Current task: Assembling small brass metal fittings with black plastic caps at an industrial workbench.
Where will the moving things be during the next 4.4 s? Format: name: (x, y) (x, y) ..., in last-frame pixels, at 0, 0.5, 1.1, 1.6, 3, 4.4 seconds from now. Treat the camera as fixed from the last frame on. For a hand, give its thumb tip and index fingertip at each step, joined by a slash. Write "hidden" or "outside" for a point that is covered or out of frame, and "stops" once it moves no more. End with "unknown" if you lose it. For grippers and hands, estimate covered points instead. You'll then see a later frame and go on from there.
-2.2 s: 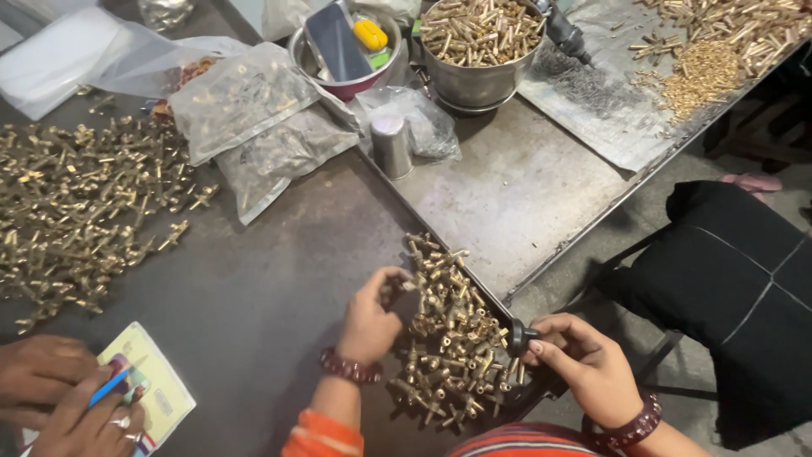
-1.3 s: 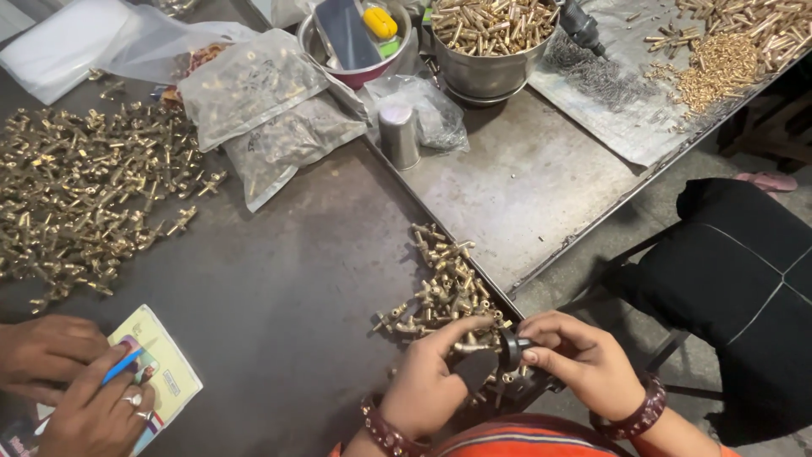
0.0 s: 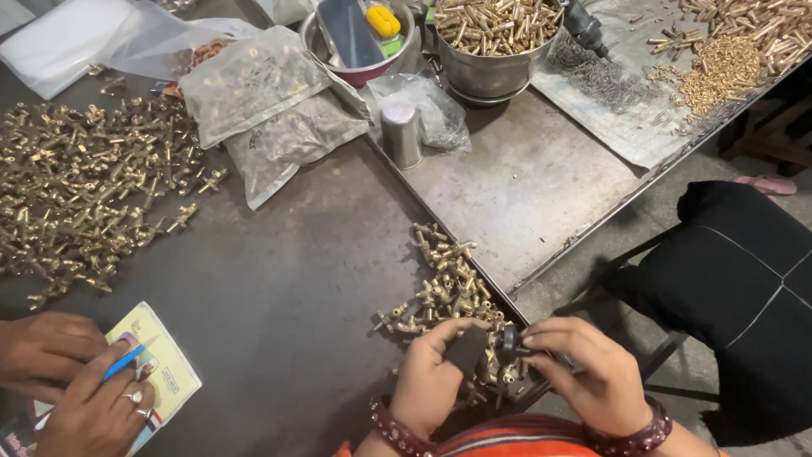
black round plastic cap tool: (511, 343) (516, 348) (516, 353) (506, 349) (504, 360) (500, 357)
brass cross fitting: (492, 348) (490, 345) (490, 349) (486, 350) (195, 218) hidden
left hand: (478, 338)/(490, 332) (462, 371)/(494, 318) (477, 370)/(491, 335) (474, 339)/(487, 342) (299, 264)/(294, 237) (479, 366)/(476, 336)
right hand: (532, 365)/(532, 345) (535, 349)/(525, 338) (537, 359)/(531, 349) (531, 367)/(531, 350) (523, 369)/(524, 354) (526, 358)/(517, 344)

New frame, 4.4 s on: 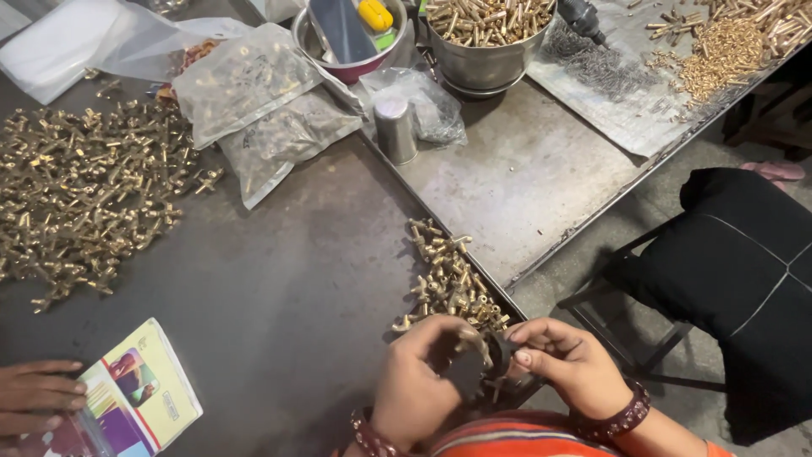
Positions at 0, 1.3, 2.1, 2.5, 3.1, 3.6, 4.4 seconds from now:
black round plastic cap tool: (499, 355) (518, 348) (501, 346) (512, 341) (509, 344) (503, 343) (511, 342)
brass cross fitting: (475, 341) (493, 347) (483, 346) (485, 339) stops
left hand: (474, 366)/(472, 336) (463, 371)/(485, 336) (458, 347)/(478, 325) (471, 352)/(478, 319) (466, 358)/(478, 321) (468, 335)/(476, 349) (470, 349)/(480, 316)

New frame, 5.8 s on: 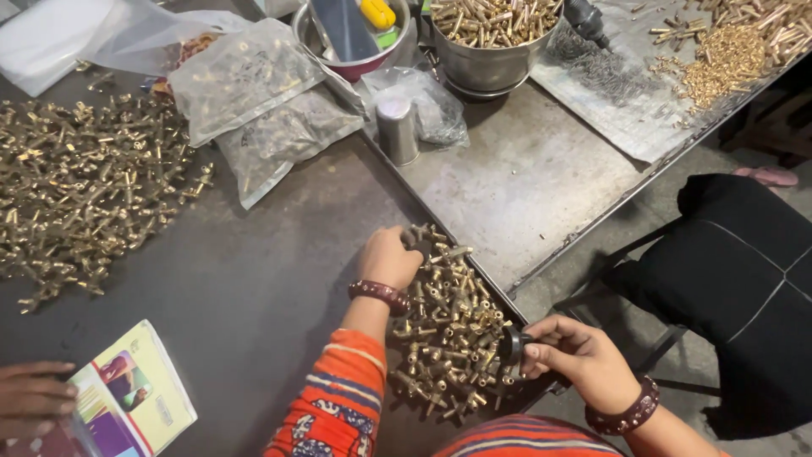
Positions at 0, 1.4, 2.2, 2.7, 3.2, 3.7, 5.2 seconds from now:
black round plastic cap tool: (513, 345) (517, 358) (510, 363) (515, 361) (518, 361) (507, 354) (525, 340)
brass cross fitting: (416, 237) (496, 359) (491, 366) (496, 363) (491, 361) (488, 359) hidden
left hand: (414, 251)/(407, 244) (486, 369)/(495, 348) (468, 373)/(483, 354) (477, 377)/(487, 348) (461, 388)/(484, 339) (469, 349)/(483, 344) (392, 321)/(409, 292)
right hand: (535, 348)/(527, 341) (537, 362)/(524, 350) (531, 383)/(530, 363) (536, 360)/(527, 352) (535, 365)/(528, 356) (530, 375)/(528, 358) (548, 343)/(541, 334)

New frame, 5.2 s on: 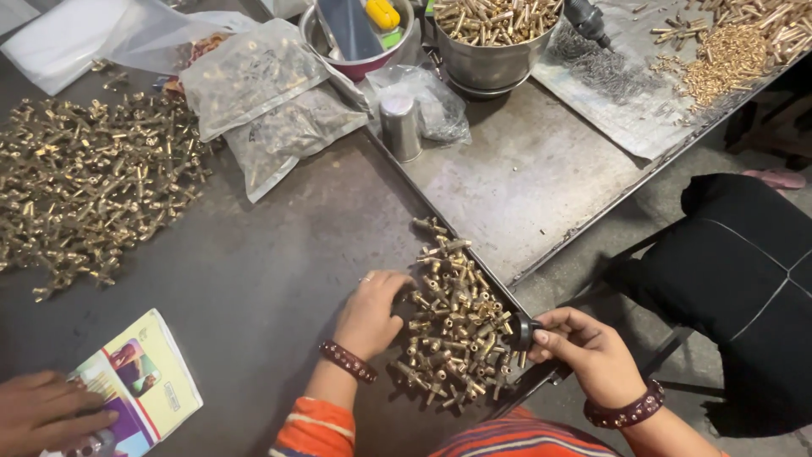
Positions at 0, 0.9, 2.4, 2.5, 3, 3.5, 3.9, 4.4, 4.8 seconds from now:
black round plastic cap tool: (523, 331) (511, 346) (489, 323) (492, 325) (504, 323) (509, 315) (526, 306) (508, 309) (504, 315)
brass cross fitting: hidden (484, 345) (469, 329) (472, 329) (484, 323) (256, 200) hidden hidden hidden
left hand: (392, 311)/(408, 283) (459, 363)/(481, 331) (462, 314)/(477, 323) (464, 312)/(475, 315) (455, 341)/(477, 308) (266, 223)/(248, 206) (403, 279)/(411, 249) (427, 259)/(431, 232) (435, 272)/(440, 260)
right hand: (546, 334)/(539, 326) (532, 346)/(520, 337) (523, 346)/(511, 325) (517, 343)/(512, 323) (526, 329)/(521, 320) (528, 319)/(524, 312) (544, 310)/(537, 300) (527, 314)/(523, 305) (526, 324)/(521, 310)

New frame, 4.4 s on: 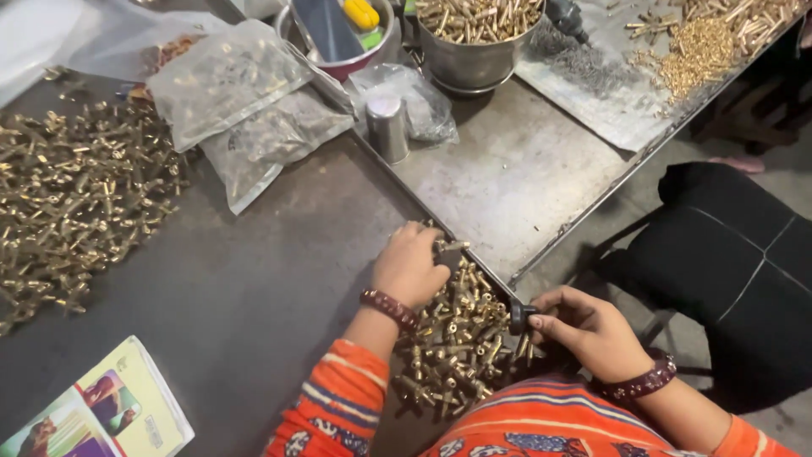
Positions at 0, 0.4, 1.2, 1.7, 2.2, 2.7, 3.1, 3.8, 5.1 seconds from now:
black round plastic cap tool: (520, 316) (521, 324) (518, 326) (521, 340) (516, 347) (522, 350) (508, 343) (507, 350) (525, 346)
brass cross fitting: (450, 246) (458, 265) (486, 326) (491, 343) (497, 345) (503, 352) (492, 344) (486, 355) hidden
left hand: (441, 264)/(443, 237) (448, 278)/(452, 266) (462, 334)/(478, 320) (472, 346)/(495, 332) (466, 354)/(494, 318) (480, 348)/(497, 330) (473, 345)/(490, 338) (472, 336)/(486, 353) (431, 242)/(450, 210)
right hand: (541, 322)/(535, 313) (545, 333)/(538, 319) (543, 342)/(534, 325) (547, 347)/(535, 331) (540, 354)/(529, 339) (541, 353)/(529, 341) (532, 353)/(524, 339) (532, 371)/(524, 355) (543, 351)/(540, 338)

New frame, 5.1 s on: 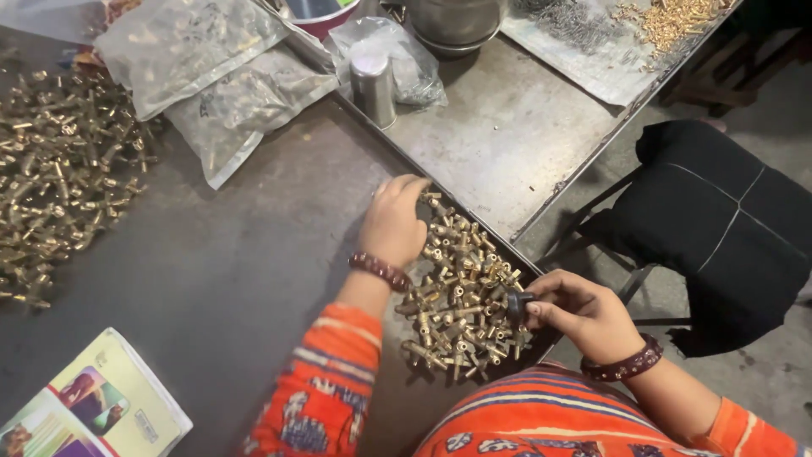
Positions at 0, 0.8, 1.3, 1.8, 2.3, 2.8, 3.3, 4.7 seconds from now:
brass cross fitting: (430, 201) (498, 307) (495, 325) (496, 325) (496, 329) (254, 149) (166, 215) (166, 215)
left hand: (408, 216)/(423, 179) (468, 332)/(490, 285) (463, 352)/(485, 312) (472, 332)/(482, 318) (468, 340)/(487, 304) (268, 215)/(266, 188) (414, 235)/(418, 231) (473, 338)/(482, 291)
right hand: (536, 309)/(530, 297) (538, 305)/(528, 290) (537, 319)/(528, 303) (536, 326)/(530, 309) (534, 323)/(527, 309) (550, 303)/(543, 291) (549, 300)/(540, 290) (539, 322)/(531, 306)

